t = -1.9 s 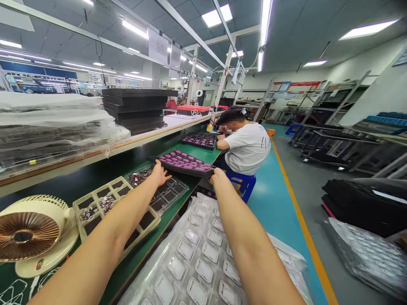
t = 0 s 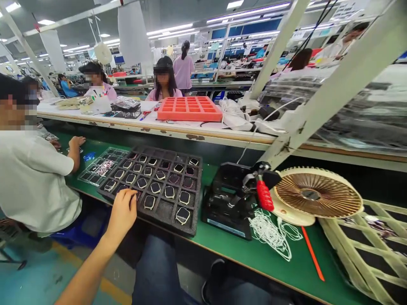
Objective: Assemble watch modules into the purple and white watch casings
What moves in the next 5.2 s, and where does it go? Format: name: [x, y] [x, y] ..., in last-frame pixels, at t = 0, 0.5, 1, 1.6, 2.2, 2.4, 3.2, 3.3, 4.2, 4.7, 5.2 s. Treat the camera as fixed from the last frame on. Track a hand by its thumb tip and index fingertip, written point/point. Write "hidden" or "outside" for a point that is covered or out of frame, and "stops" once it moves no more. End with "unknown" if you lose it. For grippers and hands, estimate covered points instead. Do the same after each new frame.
black tweezers: hidden [246, 262] [261, 294] outside outside outside outside [336, 293] hidden outside outside
purple watch module with yellow-taped battery: [137, 198] [136, 189] [192, 233] [235, 265] [234, 264] [231, 261] [233, 254] [238, 257] [252, 290] outside outside
left hand: [136, 197]/[139, 193] [137, 192]/[137, 184] [187, 230]/[187, 220] [232, 266]/[229, 258] [233, 266]/[230, 259] [231, 266]/[227, 257] [227, 253]/[227, 246] [233, 256]/[231, 248] [246, 291]/[244, 282] [254, 299]/[255, 288] outside

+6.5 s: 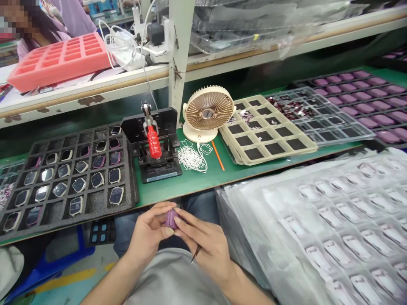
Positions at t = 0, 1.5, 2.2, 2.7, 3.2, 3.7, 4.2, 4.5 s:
black tweezers: [196, 252] [226, 191] [259, 113] [191, 241] [185, 249] [186, 222] [192, 198] [159, 176]
purple watch module with yellow-taped battery: [171, 219] [171, 222] [164, 228] [170, 224] [168, 228] [167, 231] [169, 209] [165, 183]
purple and white watch back casing: [172, 219] [171, 220] [164, 226] [170, 222] [168, 227] [167, 230] [169, 208] [165, 182]
left hand: [173, 232]/[168, 209] [170, 220]/[173, 218] [167, 226]/[168, 220] [174, 225]/[176, 220] [167, 228]/[174, 218] [171, 228]/[175, 223] [165, 206]/[174, 201] [164, 182]/[170, 179]
right hand: [181, 231]/[174, 221] [206, 178]/[205, 190] [256, 112]/[260, 115] [190, 222]/[178, 223] [184, 228]/[180, 229] [173, 230]/[176, 227] [179, 189]/[174, 177] [155, 155]/[139, 145]

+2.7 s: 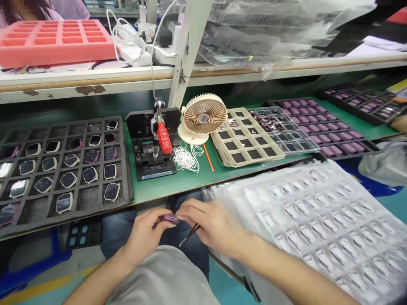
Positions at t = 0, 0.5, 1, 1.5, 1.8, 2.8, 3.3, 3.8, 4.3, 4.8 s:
black tweezers: [189, 235] [181, 243] [184, 217] [193, 194] [170, 171] [143, 198] [133, 207] [135, 177] [152, 56] [158, 106]
purple watch module with yellow-taped battery: [169, 219] [165, 224] [167, 226] [167, 205] [162, 181] [156, 170] [154, 167] [153, 165] [152, 162] hidden
purple and white watch back casing: [169, 218] [165, 224] [167, 225] [167, 204] [162, 180] [156, 169] [154, 166] [153, 164] [151, 162] hidden
assembled purple watch body: hidden hidden hidden hidden hidden [170, 164] [126, 193] [87, 200] stops
red-handled toggle press lever: [164, 139] [164, 139] [164, 139] [164, 139] [159, 136] [152, 75] [152, 75] [152, 75] [149, 76] [156, 106]
left hand: [170, 221]/[173, 216] [163, 225]/[170, 214] [169, 223]/[175, 218] [163, 203]/[171, 198] [161, 180]/[167, 177] [152, 175]/[158, 167] [163, 170]/[161, 159] [160, 169]/[158, 158] [154, 186]/[157, 172] outside/[6, 214]
right hand: [188, 217]/[178, 219] [180, 223]/[176, 225] [172, 225]/[173, 223] [182, 186]/[177, 174] [166, 150]/[154, 139] [174, 169]/[167, 160] [132, 197]/[126, 190] [117, 160]/[116, 163] [140, 63]/[147, 73] unknown

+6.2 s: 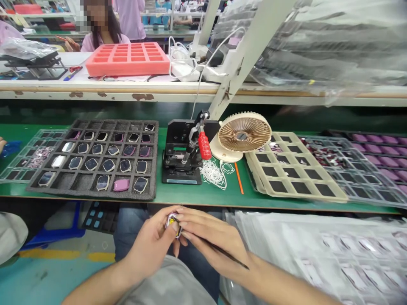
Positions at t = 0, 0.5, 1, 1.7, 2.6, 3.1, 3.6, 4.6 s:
black tweezers: [219, 250] [229, 268] [237, 244] [250, 172] [271, 144] [268, 145] [278, 140] [219, 233]
purple watch module with yellow-taped battery: [174, 225] [178, 226] [177, 219] [177, 225] [187, 230] [192, 232] [192, 230] [186, 228]
left hand: [181, 219]/[185, 207] [185, 221]/[190, 209] [174, 212]/[183, 201] [176, 219]/[179, 213] [187, 225]/[190, 217] [193, 228]/[194, 220] [192, 227]/[193, 220] [190, 231]/[184, 225]
right hand: [190, 234]/[178, 224] [193, 242]/[183, 232] [206, 229]/[200, 225] [244, 165]/[236, 169] [264, 148]/[269, 145] [261, 149]/[265, 145] [266, 143]/[270, 140] [198, 232]/[197, 232]

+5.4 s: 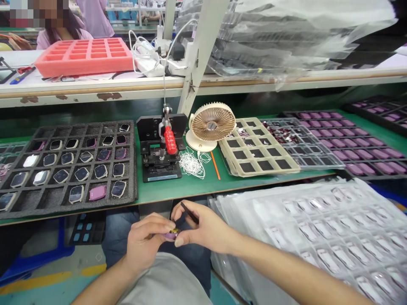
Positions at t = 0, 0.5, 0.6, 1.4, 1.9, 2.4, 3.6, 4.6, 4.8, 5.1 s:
black tweezers: [189, 213] [217, 229] [257, 220] [292, 235] [242, 222] [207, 219] [194, 251] [187, 248] [194, 220] [190, 206]
purple watch module with yellow-taped battery: [170, 234] [179, 224] [182, 221] [193, 233] [204, 237] [179, 227] [173, 226] [176, 230] [177, 210] [178, 218]
purple and white watch back casing: hidden hidden hidden hidden [227, 221] [186, 216] [175, 225] [176, 229] [178, 209] [178, 218]
left hand: [171, 232]/[172, 231] [181, 224]/[180, 215] [183, 215]/[182, 212] [196, 228]/[196, 219] [205, 234]/[208, 225] [176, 225]/[184, 214] [174, 234]/[172, 212] [174, 227]/[177, 223] [173, 216]/[173, 203] [166, 215]/[179, 211]
right hand: [173, 246]/[176, 223] [207, 230]/[210, 231] [243, 210]/[249, 225] [292, 247]/[281, 229] [232, 220]/[234, 219] [189, 219]/[184, 216] [184, 238]/[174, 229] [181, 236]/[181, 237] [179, 217]/[186, 227] [179, 206]/[188, 223]

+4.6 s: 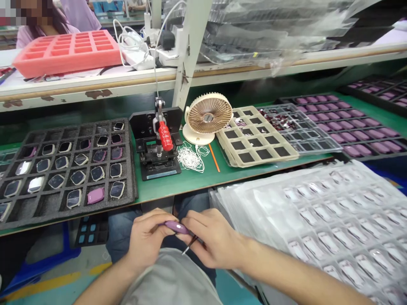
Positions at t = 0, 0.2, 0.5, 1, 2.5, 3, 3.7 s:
black tweezers: [190, 245] [196, 217] [191, 202] [189, 181] hidden hidden [39, 212]
purple watch module with yellow-taped battery: hidden hidden hidden hidden [159, 162] [180, 176] [39, 207]
purple watch module with yellow-taped battery: [177, 228] [178, 207] [179, 216] [171, 200] [161, 188] hidden hidden
purple and white watch back casing: hidden hidden hidden hidden [159, 161] [180, 176] [38, 206]
purple and white watch back casing: [177, 226] [178, 206] [179, 215] [170, 199] [161, 187] hidden hidden
left hand: [176, 225]/[179, 221] [175, 214]/[174, 201] [167, 213]/[179, 208] [162, 200]/[173, 194] [156, 195]/[161, 184] [156, 169]/[164, 159] [167, 171]/[162, 158]
right hand: [183, 233]/[184, 234] [180, 214]/[188, 223] [180, 204]/[190, 219] [179, 179]/[186, 198] [166, 164]/[159, 159] [188, 181]/[177, 170] [41, 211]/[46, 203]

